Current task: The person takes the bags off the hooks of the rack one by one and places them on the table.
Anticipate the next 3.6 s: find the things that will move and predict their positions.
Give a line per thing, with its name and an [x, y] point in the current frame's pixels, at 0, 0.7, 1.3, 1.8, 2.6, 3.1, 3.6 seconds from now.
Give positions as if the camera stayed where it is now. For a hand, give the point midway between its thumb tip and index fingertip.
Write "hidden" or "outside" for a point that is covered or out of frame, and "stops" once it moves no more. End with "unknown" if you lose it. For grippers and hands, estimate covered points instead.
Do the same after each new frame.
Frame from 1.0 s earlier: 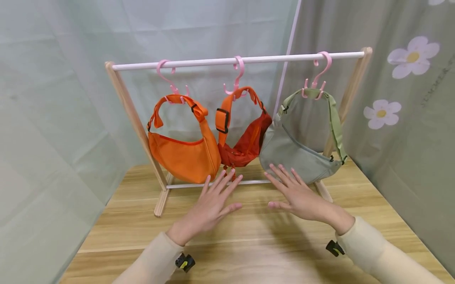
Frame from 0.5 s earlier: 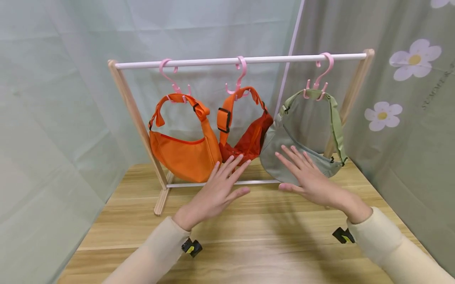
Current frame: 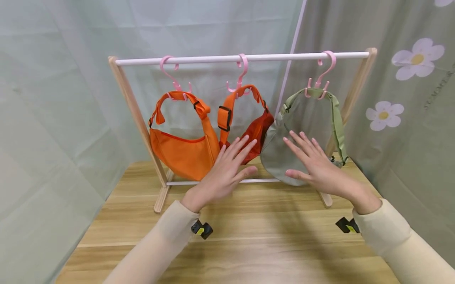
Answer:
left hand: [249, 154] [260, 145] [268, 136] [274, 127] [280, 120] [285, 116] [286, 113]

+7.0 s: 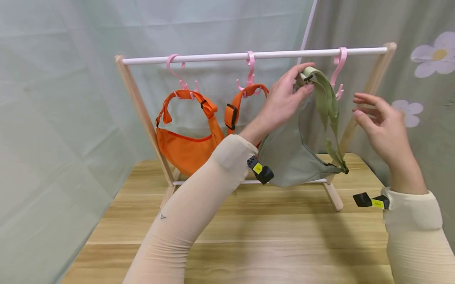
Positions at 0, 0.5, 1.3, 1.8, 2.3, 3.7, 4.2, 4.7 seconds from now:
gray-green crescent bag: [295, 156] [293, 156] [302, 159] [332, 166] [338, 179] [351, 207] [351, 210] [349, 210]
left hand: [308, 74] [302, 69] [291, 74] [281, 111] [280, 142] [288, 177] [286, 182] [286, 184]
right hand: [348, 103] [343, 146] [335, 159] unknown

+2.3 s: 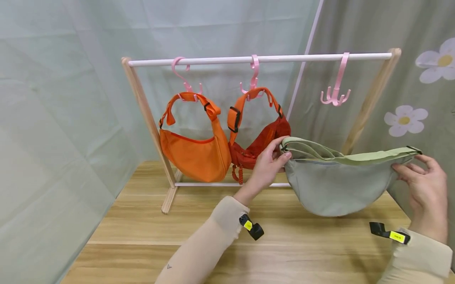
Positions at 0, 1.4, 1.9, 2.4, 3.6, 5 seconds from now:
gray-green crescent bag: [341, 183] [354, 212] [354, 215] [352, 215] [347, 214] [347, 214]
left hand: [283, 145] [290, 181] [288, 186] [288, 188] [281, 179] [261, 152]
right hand: [396, 159] [390, 181] unknown

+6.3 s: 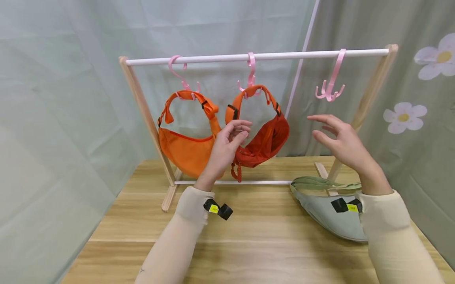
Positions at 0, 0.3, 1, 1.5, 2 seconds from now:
left hand: [242, 128] [239, 120] [236, 103] [234, 90] unknown
right hand: [303, 125] [298, 119] [287, 109] [275, 97] unknown

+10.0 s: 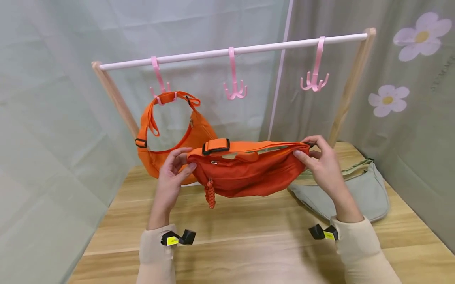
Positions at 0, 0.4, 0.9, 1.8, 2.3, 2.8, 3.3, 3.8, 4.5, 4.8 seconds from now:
red-orange fanny pack: [249, 173] [249, 184] [251, 197] [253, 205] stops
left hand: [185, 157] [191, 165] [200, 178] [207, 188] [207, 187] [206, 183] [207, 172] [195, 163] [160, 131] unknown
right hand: [291, 148] [288, 158] [285, 171] [282, 179] [282, 181] [285, 174] [280, 165] [273, 163] [251, 153] unknown

